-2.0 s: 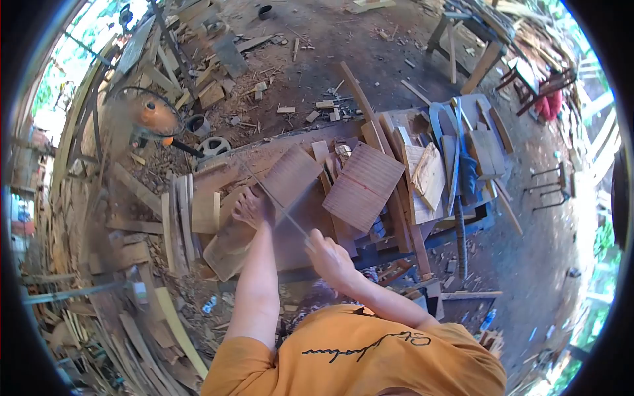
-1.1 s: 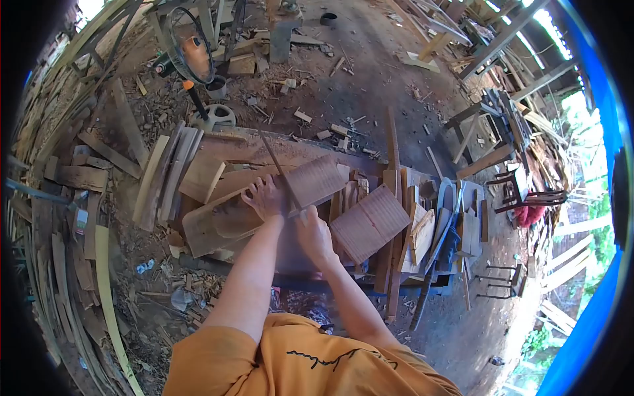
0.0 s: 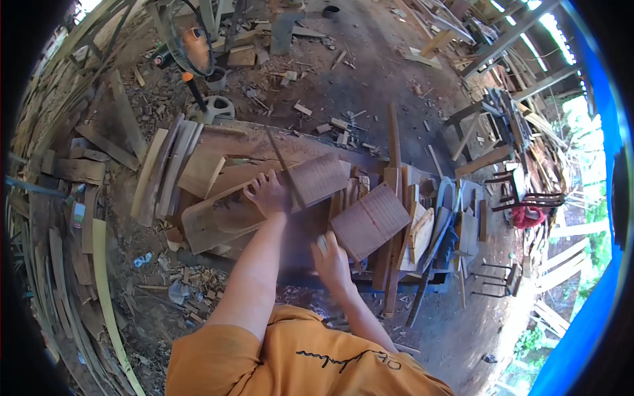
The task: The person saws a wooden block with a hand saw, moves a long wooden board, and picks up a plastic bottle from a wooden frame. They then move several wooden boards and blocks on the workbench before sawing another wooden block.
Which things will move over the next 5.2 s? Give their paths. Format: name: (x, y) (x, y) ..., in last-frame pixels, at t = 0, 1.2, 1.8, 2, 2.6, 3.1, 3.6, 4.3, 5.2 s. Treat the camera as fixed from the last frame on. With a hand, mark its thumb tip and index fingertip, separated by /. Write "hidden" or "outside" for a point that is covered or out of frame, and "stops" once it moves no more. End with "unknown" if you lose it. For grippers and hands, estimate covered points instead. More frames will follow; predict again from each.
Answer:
hand saw with black and white handle: (296, 192) (458, 246) (434, 239) (439, 230) (439, 230) (439, 230) (439, 230) (439, 230) (433, 222)
thick wooden board with saw cut: (282, 192) (286, 185) (290, 193) (282, 197) (284, 207) (280, 189) (279, 192) (285, 190) (271, 196)
left hand: (274, 175)/(271, 172) (289, 178)/(265, 165) (296, 204)/(279, 181) (287, 205)/(282, 185) (285, 224)/(287, 206) (284, 201)/(278, 178) (286, 205)/(280, 182) (288, 205)/(278, 180) (287, 188)/(276, 175)
right hand: (314, 246)/(324, 241) (427, 256)/(433, 262) (406, 263)/(419, 261) (385, 264)/(399, 260) (433, 253)/(443, 253) unknown

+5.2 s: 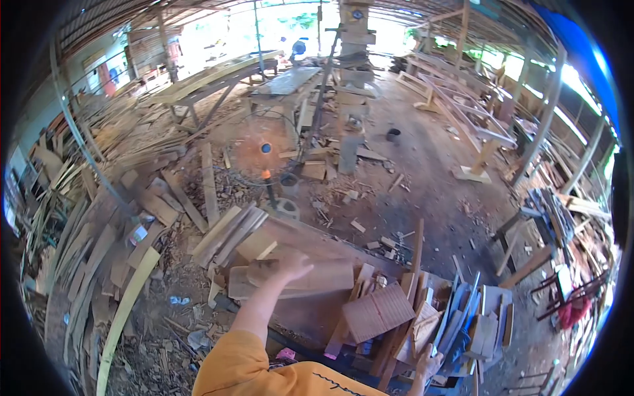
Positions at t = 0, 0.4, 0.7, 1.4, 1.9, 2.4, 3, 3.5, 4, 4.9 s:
hand saw with black and white handle: (443, 322) (435, 335) (396, 303) outside (154, 393) (161, 395) outside outside outside hidden
thick wooden board with saw cut: (302, 275) (298, 274) (295, 274) (298, 301) stops
left hand: (314, 270)/(309, 261) (300, 288)/(297, 270) (280, 296)/(281, 289) (267, 356)/(265, 356) unknown
right hand: (431, 345)/(435, 354) (428, 340)/(430, 347) (381, 339)/(379, 340) outside outside/(149, 392) (129, 369)/(125, 359) outside outside outside outside

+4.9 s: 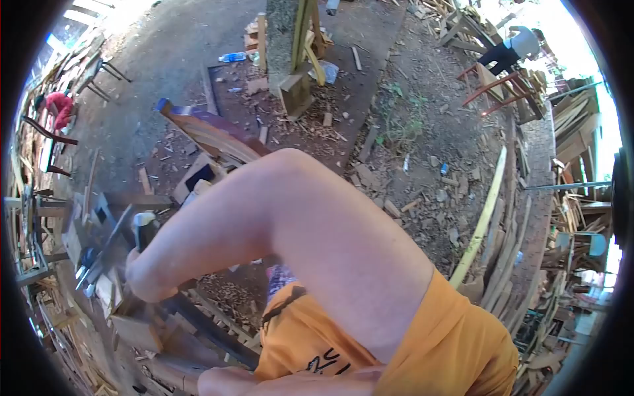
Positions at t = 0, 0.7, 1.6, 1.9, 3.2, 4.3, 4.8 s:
hand saw with black and white handle: hidden (168, 264) (138, 283) (143, 293) (412, 184) (437, 86) (420, 40)
left hand: (336, 295)/(363, 301) (446, 233)/(426, 245) (307, 307)/(311, 283) (248, 313)/(245, 302) (284, 233)/(285, 235) (339, 59)/(339, 63) (358, 35)/(357, 39)
right hand: (174, 289)/(164, 287) (184, 267)/(173, 252) (153, 275)/(148, 248) (174, 279)/(176, 256) (425, 198)/(430, 208) (437, 85)/(440, 92) (425, 41)/(429, 44)

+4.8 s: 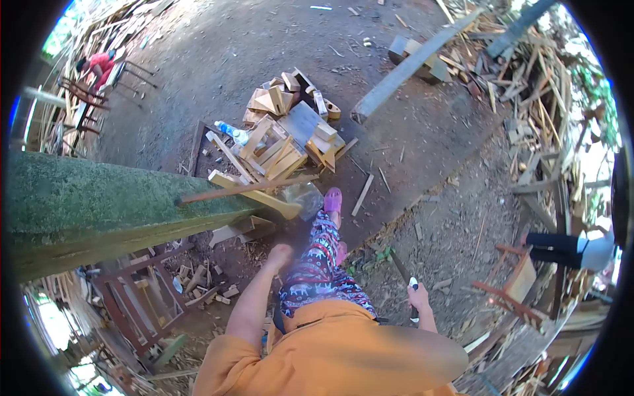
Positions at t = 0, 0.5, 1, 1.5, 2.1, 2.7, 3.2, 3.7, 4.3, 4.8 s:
hand saw with black and white handle: (406, 277) (414, 187) (400, 167) (401, 167) (400, 168) (402, 168) (403, 170) (404, 173) (404, 175) (398, 167)
plastic bottle with white cap and blue label: hidden (240, 140) (240, 140) (240, 140) (242, 139) (243, 126) (300, 110) (307, 117) stops
left hand: (291, 247)/(291, 247) (295, 195)/(294, 197) (247, 159)/(245, 161) (233, 170)/(231, 173) (245, 132)/(233, 124) (234, 120)/(230, 122) (298, 101)/(294, 100) (310, 112)/(304, 108) (264, 134)/(254, 125) (260, 142)/(251, 133)
right hand: (409, 287)/(413, 290) (420, 193)/(424, 196) (408, 170)/(412, 170) (409, 168)/(413, 169) (410, 171)/(414, 171) (412, 173)/(418, 173) (413, 177)/(419, 176) (415, 180)/(420, 180) (416, 181)/(422, 179) (409, 171)/(415, 169)

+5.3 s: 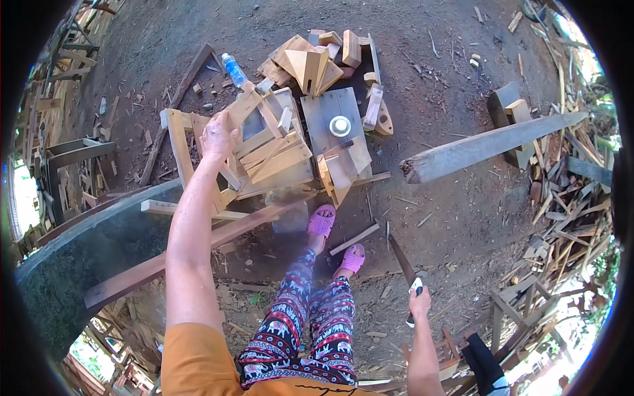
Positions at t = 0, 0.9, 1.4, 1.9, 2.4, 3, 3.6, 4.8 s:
hand saw with black and white handle: (408, 272) (411, 274) (419, 284) (410, 281) (411, 275) (411, 286) (390, 312) (423, 306)
small wooden stool frame: (263, 141) (359, 226) (379, 225) (392, 211) stops
left hand: (236, 132)/(227, 112) (359, 235)/(358, 221) (391, 233)/(392, 228) (386, 212)/(387, 207) (299, 246)/(298, 240) (303, 303)/(303, 298) (280, 329)/(278, 323) (316, 366)/(313, 359)
right hand: (413, 289)/(420, 292) (414, 293)/(421, 294) (421, 299)/(426, 300) (411, 301)/(418, 302) (417, 292)/(423, 292) (419, 295)/(427, 291) (401, 322)/(411, 311) (436, 311)/(439, 298)

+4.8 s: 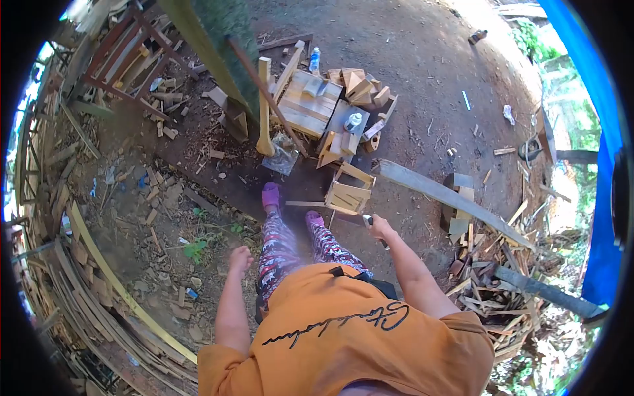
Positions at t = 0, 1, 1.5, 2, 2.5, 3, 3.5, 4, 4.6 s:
hand saw with black and white handle: (361, 221) (371, 225) (368, 228) (333, 217) (178, 194) (152, 215) (137, 228) (139, 197) (142, 240)
pale curved wooden furniture leg: (265, 109) (265, 109) (265, 109) (265, 109) (265, 109) (265, 109) (269, 119) (270, 122) (244, 133)
left hand: (247, 250)/(246, 246) (243, 279)/(240, 275) (241, 284)/(239, 280) (230, 266)/(231, 263) (179, 190)/(197, 195) (152, 211)/(154, 214) (139, 231)/(140, 234) (137, 208)/(139, 212) (144, 244)/(144, 249)
right hand: (369, 227)/(372, 221) (376, 234)/(376, 227) (374, 234)/(376, 228) (337, 223)/(342, 219) (184, 207)/(189, 191) (234, 104)/(249, 96) (262, 82)/(275, 69) (266, 90)/(272, 73) (226, 114)/(236, 108)

